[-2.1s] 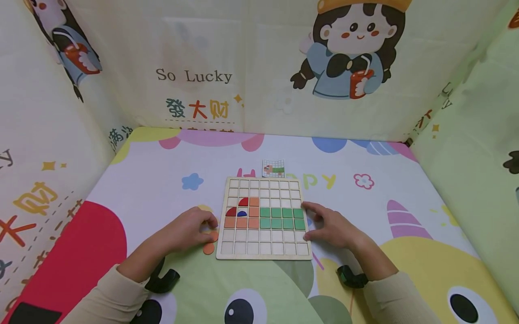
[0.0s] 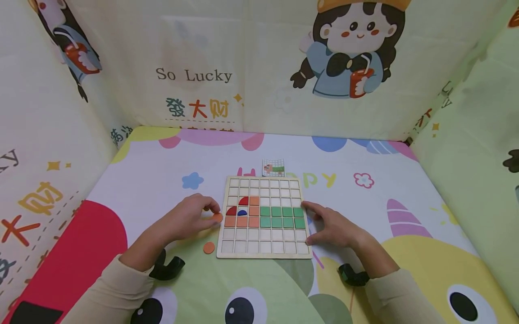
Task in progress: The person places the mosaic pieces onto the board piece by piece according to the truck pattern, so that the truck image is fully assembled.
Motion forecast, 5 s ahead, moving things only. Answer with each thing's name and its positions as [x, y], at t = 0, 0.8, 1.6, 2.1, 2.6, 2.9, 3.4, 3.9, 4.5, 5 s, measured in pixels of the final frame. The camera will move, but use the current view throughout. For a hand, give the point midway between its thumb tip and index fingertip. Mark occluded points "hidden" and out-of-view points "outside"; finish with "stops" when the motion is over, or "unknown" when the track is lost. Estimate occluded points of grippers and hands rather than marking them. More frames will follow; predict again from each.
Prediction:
orange round mosaic piece: [217, 217] [251, 219] [274, 224] [283, 228] [288, 232] stops
left hand: [217, 221] [251, 222] [275, 227] [286, 231] [290, 236] stops

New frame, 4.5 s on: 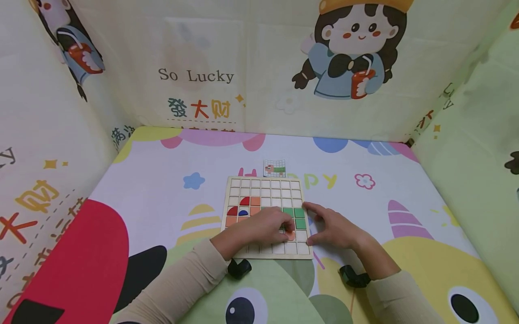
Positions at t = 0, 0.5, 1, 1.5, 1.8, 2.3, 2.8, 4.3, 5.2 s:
orange round mosaic piece: [210, 248] [210, 248] [210, 248] [210, 248] [210, 248] [210, 248] [210, 248] [210, 243] [210, 231]
left hand: [291, 239] [292, 238] [292, 238] [279, 226] [262, 223] [238, 224] [220, 226] [213, 236] [210, 233]

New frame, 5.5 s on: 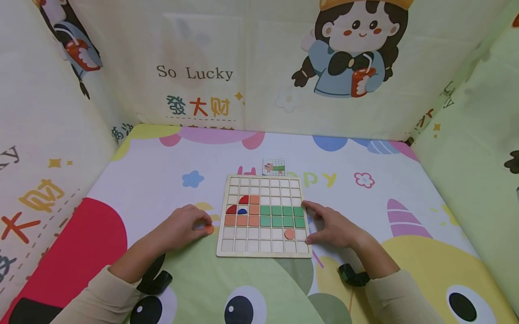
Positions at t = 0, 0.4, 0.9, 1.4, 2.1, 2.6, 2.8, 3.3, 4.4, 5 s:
orange round mosaic piece: [209, 229] [210, 229] [212, 228] [223, 232] [234, 232] [238, 233] [238, 234] stops
left hand: [208, 232] [208, 232] [211, 232] [223, 235] [233, 236] [237, 238] stops

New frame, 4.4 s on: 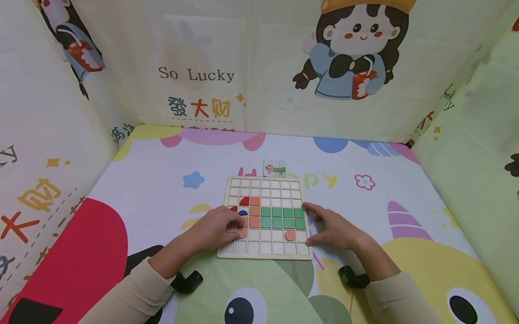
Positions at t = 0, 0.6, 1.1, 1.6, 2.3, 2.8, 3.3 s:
left hand: [241, 235] [241, 239] [238, 238] [238, 238] [238, 235] [225, 215] [199, 190]
right hand: [305, 224] [305, 224] [305, 224] [304, 224] [305, 224] [313, 211] [327, 200]

